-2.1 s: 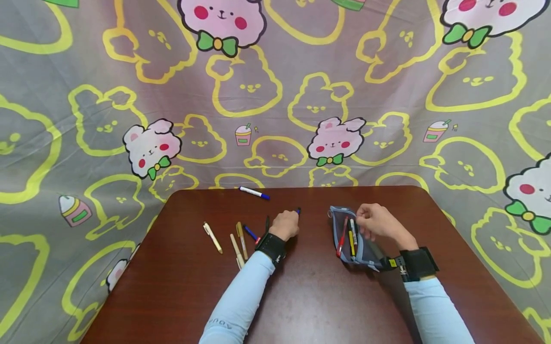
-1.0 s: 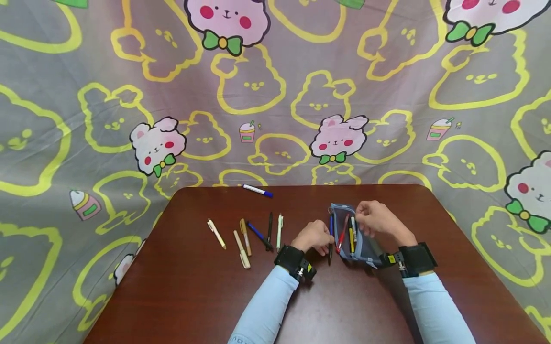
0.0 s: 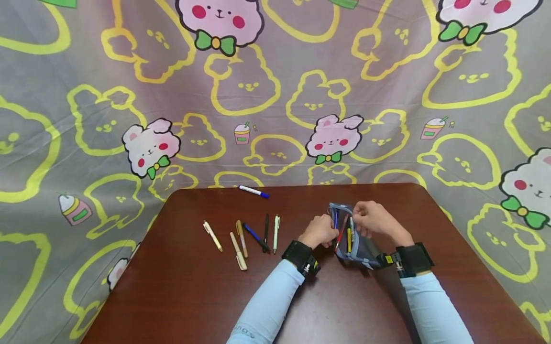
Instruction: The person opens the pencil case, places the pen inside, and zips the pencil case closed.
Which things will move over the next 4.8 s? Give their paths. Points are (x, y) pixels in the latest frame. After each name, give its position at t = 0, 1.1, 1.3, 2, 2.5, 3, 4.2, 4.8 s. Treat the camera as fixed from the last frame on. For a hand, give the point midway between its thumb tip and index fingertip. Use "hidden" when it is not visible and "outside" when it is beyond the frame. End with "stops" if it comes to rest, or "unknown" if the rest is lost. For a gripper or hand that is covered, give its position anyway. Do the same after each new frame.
white pen: (275, 233) (275, 233) (275, 233) (275, 233) (275, 233) (276, 242) (305, 228) (326, 231)
left hand: (335, 234) (318, 216) (307, 215) (279, 219) (278, 223) (282, 226) (306, 223) (325, 226)

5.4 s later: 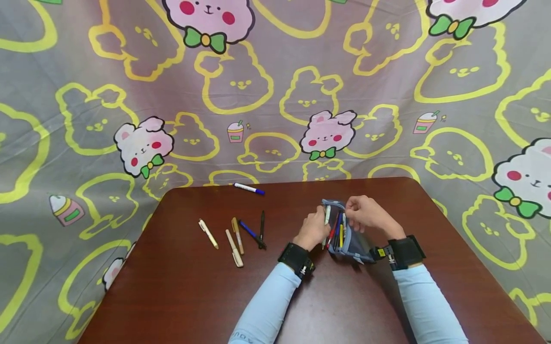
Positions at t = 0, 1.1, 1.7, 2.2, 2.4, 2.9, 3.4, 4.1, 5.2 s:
white pen: (326, 225) hidden (340, 227) stops
black pen: (262, 227) (262, 227) (262, 227) hidden hidden hidden (261, 237) (271, 219) (309, 226)
left hand: (327, 220) (338, 219) (313, 215) (277, 212) (270, 213) (264, 217) (264, 221) (272, 221) (309, 220)

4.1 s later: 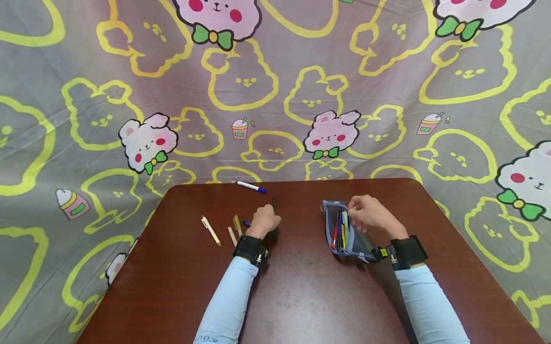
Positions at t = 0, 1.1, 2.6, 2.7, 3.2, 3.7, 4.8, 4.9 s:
black pen: (275, 217) (312, 224) (334, 230) (334, 230) (333, 230) hidden hidden hidden
blue pen with black grip: (247, 225) (247, 225) (247, 225) (247, 225) (247, 225) (247, 225) (270, 237) (270, 237)
left hand: (275, 220) (312, 218) (341, 222) (340, 220) (323, 215) (298, 215) (262, 228) (262, 229)

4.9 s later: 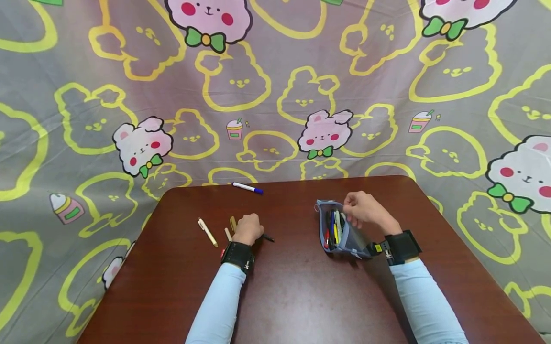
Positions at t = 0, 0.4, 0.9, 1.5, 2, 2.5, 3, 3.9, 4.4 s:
blue pen with black grip: (261, 234) (263, 236) (263, 236) (270, 222) (284, 223) (301, 222) (319, 228) (328, 231) (330, 232)
left hand: (258, 229) (260, 229) (262, 231) (275, 222) (289, 222) (307, 222) (325, 224) (331, 230) (335, 222)

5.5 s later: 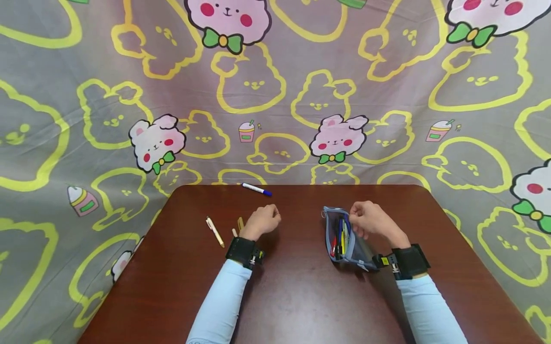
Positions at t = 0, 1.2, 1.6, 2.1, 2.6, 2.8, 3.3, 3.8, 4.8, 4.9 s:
gold-capped pen: (241, 225) (247, 241) (250, 240) (251, 239) (262, 230) (268, 227) (289, 226) (312, 228) (339, 231) (340, 231)
left hand: (278, 218) (250, 228) (247, 232) (251, 234) (263, 225) (269, 223) (290, 221) (314, 224) (338, 226) (339, 226)

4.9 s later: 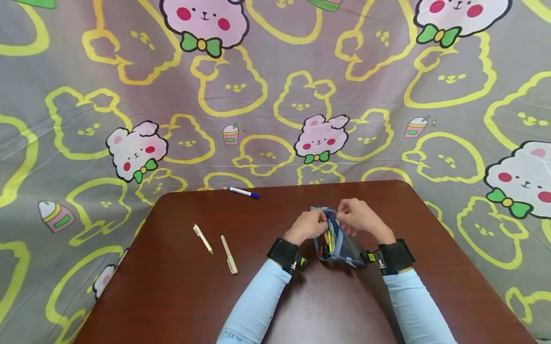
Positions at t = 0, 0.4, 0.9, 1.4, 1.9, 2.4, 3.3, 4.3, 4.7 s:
beige capped pen: (229, 254) (229, 254) (229, 254) (229, 254) (229, 254) (229, 254) (229, 263) (269, 246) (281, 239)
left hand: (326, 224) (325, 222) (305, 218) (268, 222) (243, 232) (228, 237) (233, 248) (277, 229) (292, 229)

